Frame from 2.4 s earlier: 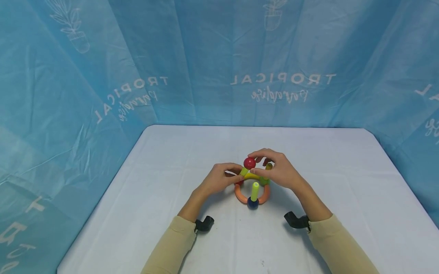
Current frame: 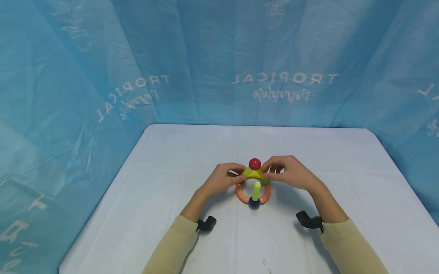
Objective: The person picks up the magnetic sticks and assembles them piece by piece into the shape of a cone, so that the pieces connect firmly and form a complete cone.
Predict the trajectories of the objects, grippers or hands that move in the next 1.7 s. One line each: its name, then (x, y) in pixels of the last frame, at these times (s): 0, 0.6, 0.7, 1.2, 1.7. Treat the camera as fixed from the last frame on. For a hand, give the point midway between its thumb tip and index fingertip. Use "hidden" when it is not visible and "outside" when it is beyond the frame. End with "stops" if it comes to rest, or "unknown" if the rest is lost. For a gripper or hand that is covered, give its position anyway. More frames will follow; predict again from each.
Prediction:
right hand: (258, 174) (253, 198) (253, 199) (251, 196) (250, 197)

